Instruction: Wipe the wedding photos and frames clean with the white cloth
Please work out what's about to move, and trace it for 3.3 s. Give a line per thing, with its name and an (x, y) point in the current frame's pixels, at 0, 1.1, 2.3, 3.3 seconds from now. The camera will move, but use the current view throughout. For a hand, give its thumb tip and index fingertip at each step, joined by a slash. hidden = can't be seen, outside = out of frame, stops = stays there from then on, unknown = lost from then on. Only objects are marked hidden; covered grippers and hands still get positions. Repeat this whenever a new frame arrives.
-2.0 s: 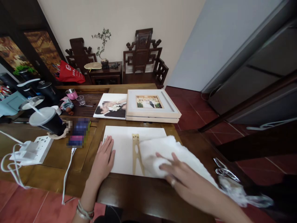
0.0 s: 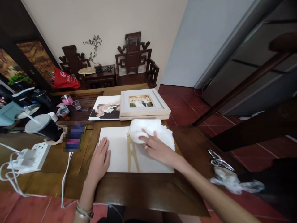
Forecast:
white cloth: (151, 134) (135, 149) (129, 135) (163, 152)
right hand: (145, 146)/(137, 144) (124, 173)/(117, 165) (119, 148)/(113, 147) (157, 169)/(148, 167)

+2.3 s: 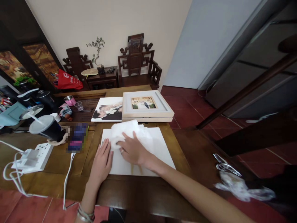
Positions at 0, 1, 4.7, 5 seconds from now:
white cloth: (131, 138) (166, 155) (152, 159) (152, 159)
dark wedding photo panel with white back and stand: (135, 150) (135, 150) (97, 163) (94, 149)
left hand: (112, 153)/(113, 142) (112, 153)/(113, 142) (82, 189)/(82, 183) (81, 166)/(81, 163)
right hand: (121, 150)/(115, 149) (161, 173)/(151, 170) (108, 124)/(107, 119) (105, 117)/(106, 114)

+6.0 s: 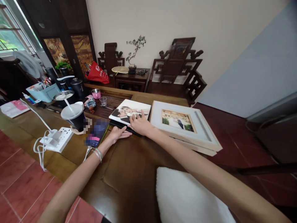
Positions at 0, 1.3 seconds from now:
right hand: (128, 123)/(131, 116) (210, 138)/(209, 138)

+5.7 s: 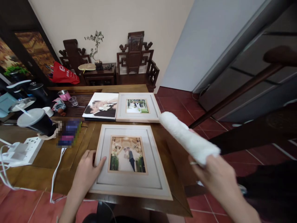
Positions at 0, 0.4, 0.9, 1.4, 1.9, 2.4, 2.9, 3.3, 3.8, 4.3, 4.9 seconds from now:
white cloth: (189, 140) (158, 142) (151, 122) (134, 127) (175, 167) (159, 141) (160, 143) (164, 156) (131, 173) (166, 185) (172, 177)
left hand: (105, 156)/(101, 152) (102, 154)/(112, 141) (106, 151)/(110, 140) (103, 153)/(110, 140) (103, 151)/(110, 140) stops
right hand: (189, 158)/(188, 158) (172, 161)/(154, 157) (152, 140)/(142, 143) (135, 139)/(122, 137) (171, 183)/(150, 178) (163, 155)/(144, 147) (167, 160)/(147, 150) (172, 179)/(150, 171) (117, 192)/(112, 191) (141, 205)/(147, 205) (171, 198)/(171, 214)

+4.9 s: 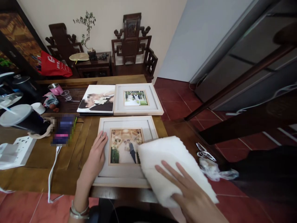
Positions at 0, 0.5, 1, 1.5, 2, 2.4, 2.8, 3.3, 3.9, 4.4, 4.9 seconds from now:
white cloth: (174, 170) (125, 114) (161, 122) (166, 151) (165, 144) (160, 177) (157, 176) (152, 120) (154, 173) (148, 135) (145, 145)
right hand: (173, 191)/(174, 207) (125, 128)/(117, 130) (167, 135)/(150, 135) (176, 176)/(155, 171) (168, 162)/(152, 160) (138, 198)/(140, 200) (139, 197)/(145, 204) (156, 133)/(141, 129) (151, 196)/(137, 190) (144, 148)/(133, 144) (139, 158)/(127, 155)

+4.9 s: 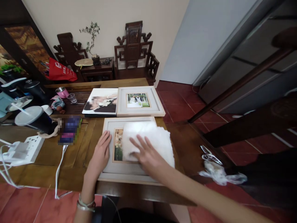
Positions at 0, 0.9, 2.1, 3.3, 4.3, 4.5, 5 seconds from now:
white cloth: (148, 144) (136, 135) (131, 163) (183, 167) (126, 125) (118, 120) (138, 121)
left hand: (109, 144)/(114, 135) (109, 144)/(113, 134) (100, 146)/(106, 130) (110, 145)/(116, 136) (113, 147)/(109, 132) (114, 148)/(117, 139) (107, 150)/(118, 142)
right hand: (142, 157)/(130, 154) (131, 149)/(120, 147) (112, 185)/(110, 180) (186, 192)/(169, 192) (119, 136)/(115, 138) (120, 130)/(109, 131) (140, 132)/(131, 135)

